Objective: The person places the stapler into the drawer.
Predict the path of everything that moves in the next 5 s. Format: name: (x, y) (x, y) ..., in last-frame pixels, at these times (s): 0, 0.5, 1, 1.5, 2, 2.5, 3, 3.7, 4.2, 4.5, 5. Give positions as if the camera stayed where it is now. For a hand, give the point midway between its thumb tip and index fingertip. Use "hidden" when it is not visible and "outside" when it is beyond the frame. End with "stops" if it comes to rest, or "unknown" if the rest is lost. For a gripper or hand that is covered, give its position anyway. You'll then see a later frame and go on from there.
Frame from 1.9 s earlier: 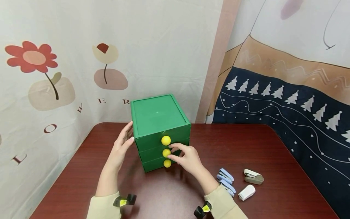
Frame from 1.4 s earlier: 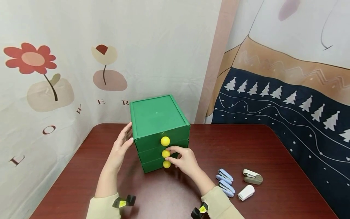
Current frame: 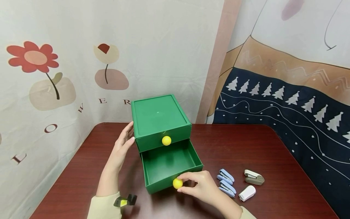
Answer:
gray and white stapler: (254, 178) (254, 178) (254, 178) (254, 178) (254, 178) (254, 178) (254, 176) (254, 175) (248, 171) (241, 168) (228, 161)
right hand: (172, 186) (174, 190) (191, 184) (218, 174) (241, 174) (245, 173) (244, 175) (243, 173) (237, 169) (230, 166) (217, 160)

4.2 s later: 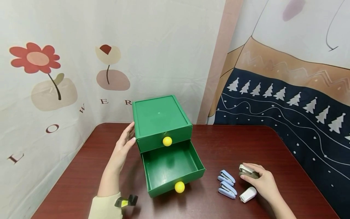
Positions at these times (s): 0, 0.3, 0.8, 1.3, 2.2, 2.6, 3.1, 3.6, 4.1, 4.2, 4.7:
gray and white stapler: (249, 172) (242, 169) (229, 162) (213, 156) (188, 159) (188, 161) (186, 164) stops
right hand: (238, 170) (231, 167) (218, 161) (201, 156) (177, 160) (176, 160) (178, 159) (196, 159) (213, 166) (215, 167) (221, 172)

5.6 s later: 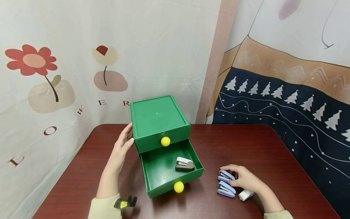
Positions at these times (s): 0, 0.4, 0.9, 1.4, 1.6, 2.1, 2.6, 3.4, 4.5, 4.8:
light blue stapler: (226, 177) (227, 175) (226, 170) (222, 165) (219, 163) (204, 159) (188, 159) (172, 165) (172, 178) (172, 178)
right hand: (220, 176) (221, 174) (220, 170) (216, 166) (214, 163) (198, 160) (182, 159) (165, 166) (188, 162) (201, 166)

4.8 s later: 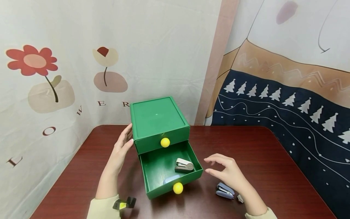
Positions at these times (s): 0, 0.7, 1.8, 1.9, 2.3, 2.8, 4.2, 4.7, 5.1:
light blue stapler: (225, 191) (225, 191) (226, 191) (226, 190) (225, 184) (222, 172) (186, 160) (173, 163) (170, 166)
right hand: (200, 167) (212, 179) (216, 191) (216, 190) (215, 183) (212, 173) (177, 160) (163, 164) (160, 167)

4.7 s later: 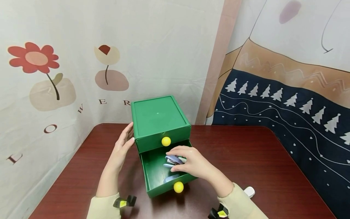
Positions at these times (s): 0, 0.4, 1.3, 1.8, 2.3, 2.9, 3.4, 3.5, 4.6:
green drawer with yellow knob: (172, 173) (172, 173) (172, 173) (172, 173) (172, 173) (171, 172) (171, 171) (170, 170) (164, 153)
light blue stapler: (173, 162) (171, 165) (167, 171) (167, 171) (167, 171) (167, 171) (167, 171) (167, 171) hidden
right hand: (164, 163) (161, 166) (161, 165) (176, 170) (179, 186) (173, 192) (171, 189) (170, 187) (161, 157)

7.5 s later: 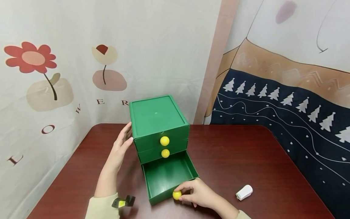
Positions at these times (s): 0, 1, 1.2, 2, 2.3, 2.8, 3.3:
right hand: (171, 197) (194, 191) (204, 187) (239, 187) (241, 190) stops

